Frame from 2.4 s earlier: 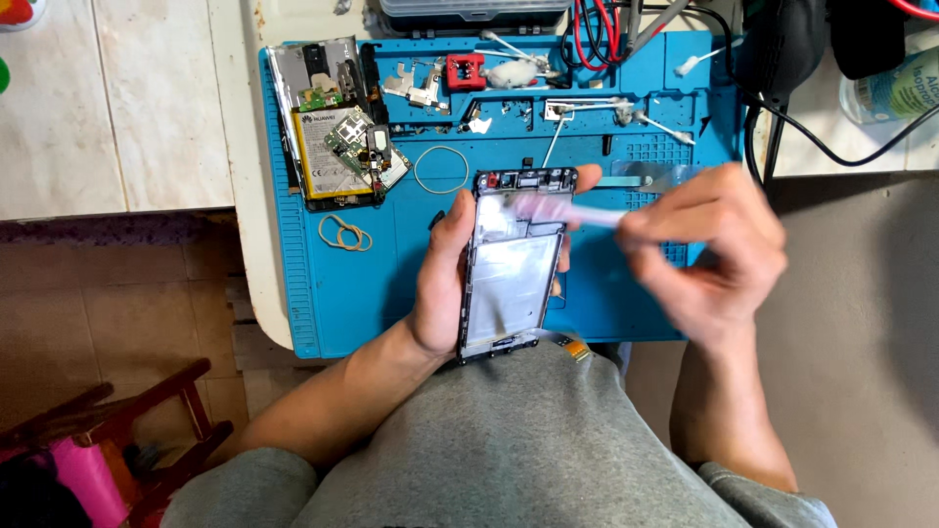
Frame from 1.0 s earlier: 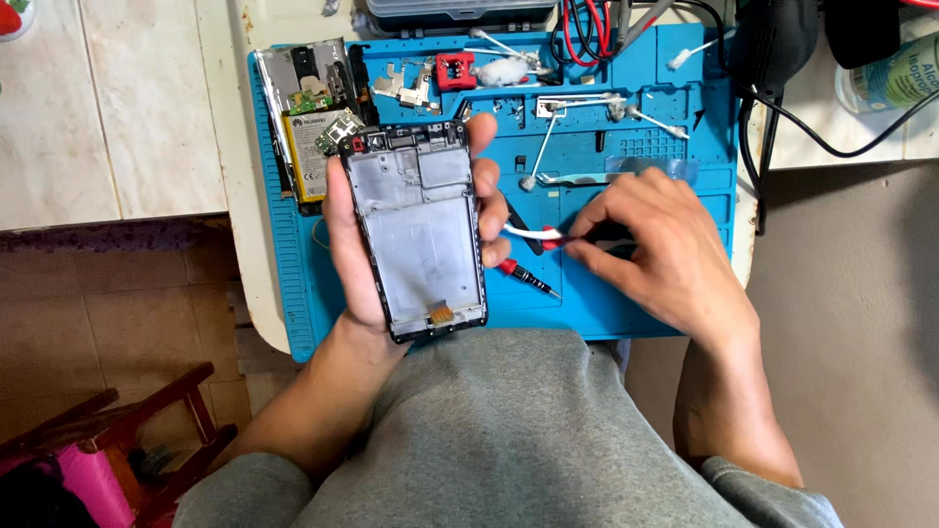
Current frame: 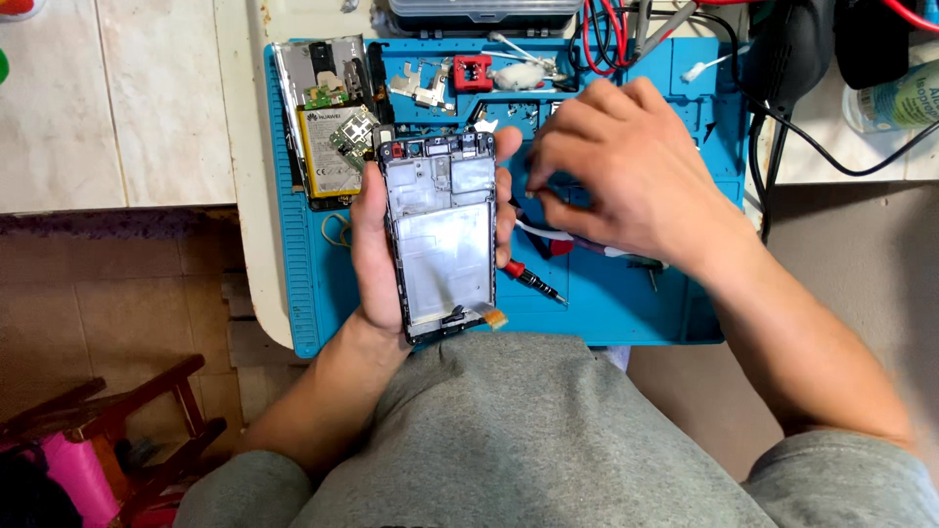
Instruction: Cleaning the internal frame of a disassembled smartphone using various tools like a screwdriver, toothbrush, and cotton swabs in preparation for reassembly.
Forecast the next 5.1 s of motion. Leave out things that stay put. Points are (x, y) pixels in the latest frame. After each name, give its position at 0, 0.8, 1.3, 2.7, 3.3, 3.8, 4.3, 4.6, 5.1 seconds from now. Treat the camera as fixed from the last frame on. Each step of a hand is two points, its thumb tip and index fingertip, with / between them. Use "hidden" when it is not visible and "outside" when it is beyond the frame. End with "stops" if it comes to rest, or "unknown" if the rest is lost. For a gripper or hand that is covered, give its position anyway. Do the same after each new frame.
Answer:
smartphone screen frame with flex cable: (443, 238) (462, 248) (484, 260) (478, 262) (493, 270) (503, 268) (502, 265) (504, 266) (510, 271)
white cotton swab: hidden (580, 196) (596, 183) (602, 188) (585, 208) (579, 208) (569, 216) (577, 204) (584, 220)
left hand: (365, 166)/(511, 138) (389, 217)/(516, 150) (419, 230)/(537, 169) (418, 227)/(531, 173) (427, 214)/(543, 227) (454, 238)/(551, 190) (460, 230)/(554, 175) (471, 236)/(550, 178) (486, 246)/(562, 176)
right hand: (536, 206)/(543, 180) (556, 196)/(573, 186) (568, 180)/(596, 177) (579, 174)/(590, 178) (554, 206)/(572, 195) (551, 206)/(566, 195) (535, 204)/(549, 191) (550, 197)/(562, 197) (555, 211)/(574, 214)

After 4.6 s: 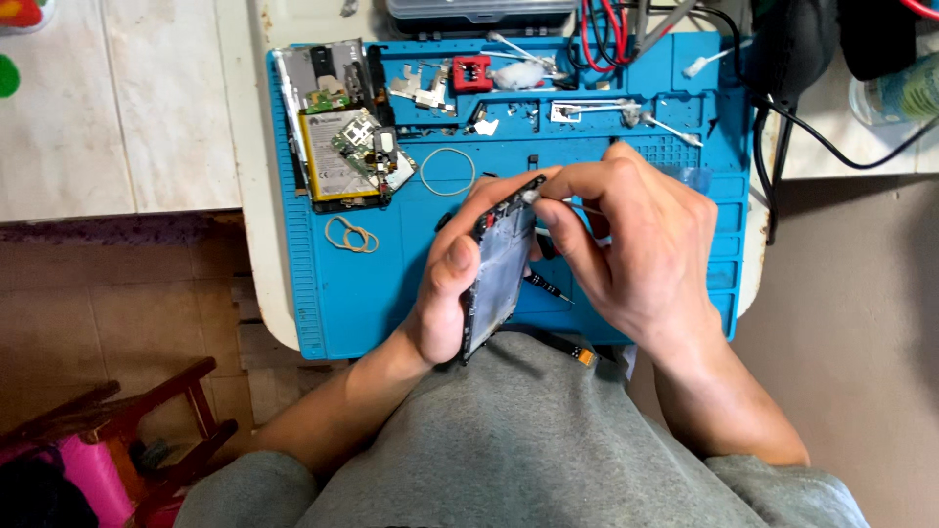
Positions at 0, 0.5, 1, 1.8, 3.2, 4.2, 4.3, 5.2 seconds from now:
smartphone screen frame with flex cable: (499, 268) (504, 273) (506, 275) (507, 279) (530, 249) (539, 260) (543, 259) (485, 272)
white cotton swab: (569, 205) (579, 220) (581, 214) (568, 227) (608, 262) (612, 217) (610, 244) (628, 195)
left hand: (463, 239)/(545, 179) (477, 249)/(557, 177) (479, 250)/(556, 188) (482, 240)/(556, 193) (540, 305)/(540, 171) (524, 334)/(560, 194) (522, 329)/(564, 191) (435, 193)/(568, 200)
right hand: (544, 198)/(557, 198) (549, 212)/(569, 214) (552, 213)/(563, 213) (538, 223)/(555, 223) (588, 264)/(595, 258) (586, 209)/(602, 212) (594, 231)/(613, 230) (596, 168)/(582, 144)

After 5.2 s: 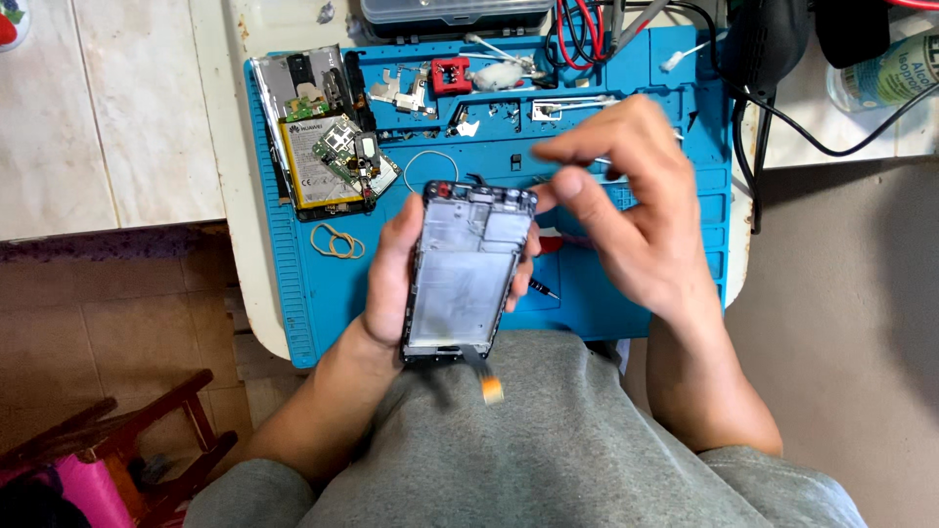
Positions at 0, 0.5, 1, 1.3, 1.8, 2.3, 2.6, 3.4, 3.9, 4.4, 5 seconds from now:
smartphone screen frame with flex cable: (465, 273) (474, 283) (435, 230) (427, 222) (421, 217) (432, 217) (427, 217) (462, 245) (481, 246) (483, 255) (495, 257)
pink toothbrush: (569, 238) (569, 238) (554, 237) (559, 229) (551, 277) (499, 314) (494, 320) (520, 259) (550, 218) (554, 220) (586, 174)
white cotton swab: (604, 191) (613, 163) (593, 160) stops
left hand: (409, 197)/(545, 198) (439, 201)/(549, 224) (368, 152)/(479, 121) (340, 153)/(456, 127) (323, 146)/(440, 97) (337, 153)/(440, 101) (335, 150)/(446, 98) (436, 179)/(472, 132) (470, 191)/(484, 133) (472, 193)/(491, 135) (495, 203)/(504, 144)
right hand: (567, 165)/(554, 142) (539, 175)/(552, 186) (538, 240)/(558, 233) (540, 238)/(564, 225) (562, 281)/(556, 266) (516, 315)/(520, 307) (506, 324)/(511, 315) (527, 275)/(533, 257) (552, 233)/(564, 222) (552, 242)/(556, 239) (588, 184)/(592, 192)

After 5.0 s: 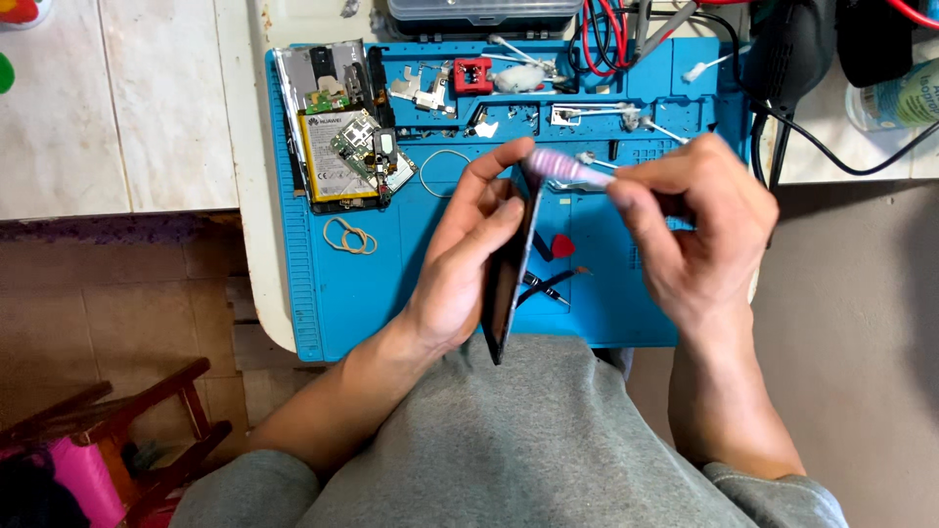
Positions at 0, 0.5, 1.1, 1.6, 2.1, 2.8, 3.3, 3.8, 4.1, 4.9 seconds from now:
smartphone screen frame with flex cable: (512, 260) (526, 260) (497, 252) (510, 249) (499, 260) (491, 260) (492, 261) (494, 260) (500, 265) (488, 249)
pink toothbrush: (616, 182) (595, 228) (649, 182) (620, 205) (656, 187) (604, 212) (629, 177) (592, 217) (592, 222) (634, 198)
left hand: (515, 205)/(525, 147) (533, 224)/(528, 151) (531, 269)/(549, 144) (496, 303)/(561, 160) (456, 259)/(555, 138) (435, 198)/(555, 143) (441, 195)/(555, 145) (441, 186)/(556, 139) (451, 189)/(559, 143) (437, 166)/(536, 130)
right hand: (612, 192)/(614, 199) (549, 213)/(592, 243) (609, 207)/(657, 165) (605, 229)/(621, 219) (652, 198)/(669, 195) (584, 224)/(615, 227) (609, 184)/(632, 187) (588, 215)/(610, 209) (577, 226)/(607, 216) (621, 196)/(643, 199)

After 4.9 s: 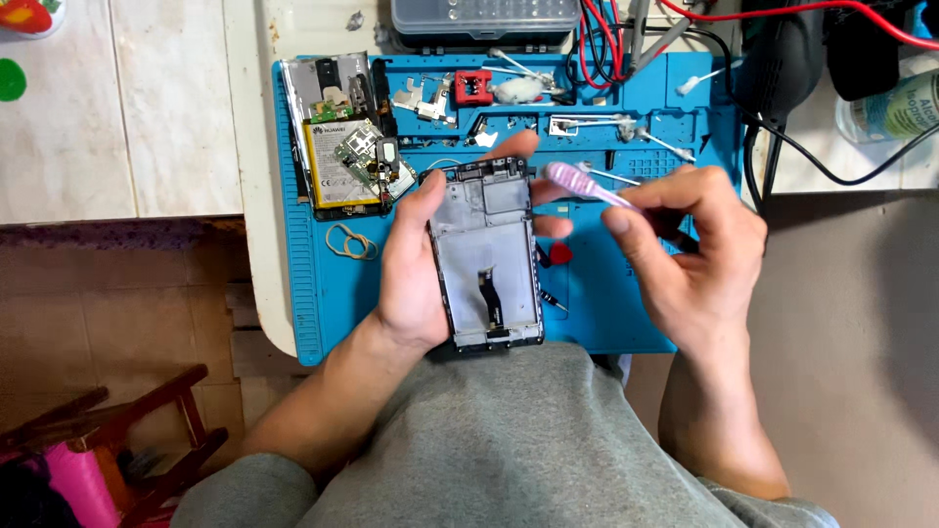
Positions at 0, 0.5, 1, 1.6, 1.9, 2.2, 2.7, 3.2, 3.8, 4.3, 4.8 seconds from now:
smartphone screen frame with flex cable: (486, 255) (486, 267) (482, 256) (477, 240) (467, 224) stops
pink toothbrush: (628, 207) (592, 308) (588, 312) (598, 296) (604, 281) (594, 292) (581, 297) (563, 310) (552, 309) (571, 314) (584, 304)
left hand: (437, 175)/(532, 141) (456, 171)/(514, 149) (451, 167)/(503, 142) (424, 153)/(492, 125) (384, 135)/(475, 102) (368, 137)/(462, 109) (366, 136)/(464, 103) (365, 140)/(467, 101) (364, 150)/(459, 104) (367, 142)/(468, 103) (369, 142)/(474, 105)
right hand: (615, 205)/(637, 207) (572, 322)/(595, 311) (574, 336)/(593, 324) (580, 324)/(591, 308) (586, 300)/(602, 283) (579, 307)/(597, 294) (563, 313)/(580, 299) (548, 325)/(567, 313) (533, 334)/(555, 326) (556, 329)/(579, 318) (566, 332)/(595, 319)

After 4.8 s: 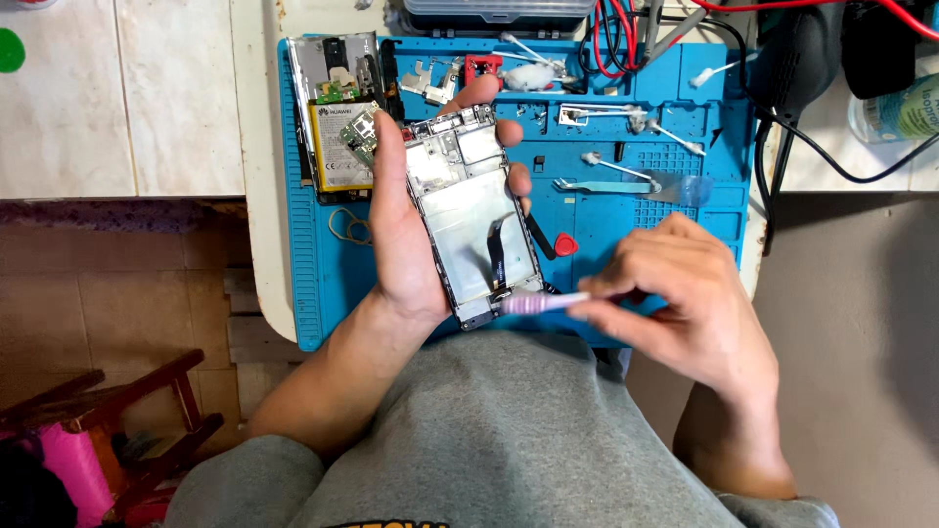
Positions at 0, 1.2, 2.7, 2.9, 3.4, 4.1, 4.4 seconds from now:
smartphone screen frame with flex cable: (472, 216) (478, 223) (520, 254) (526, 258) (519, 237) (576, 163) (536, 166)
pink toothbrush: (593, 296) (629, 282) (639, 215) (647, 207) (695, 224) (664, 272) (602, 309)
left hand: (380, 122)/(488, 87) (391, 119)/(509, 92) (469, 142)/(574, 137) (477, 145)/(582, 143) (461, 143)/(556, 135) (521, 207)/(523, 120) (541, 242)/(554, 140)
right hand: (573, 324)/(603, 311) (606, 286)/(632, 274) (606, 238)/(639, 239) (610, 227)/(642, 225) (641, 208)/(641, 206) (595, 227)/(614, 223) (530, 274)/(564, 251)

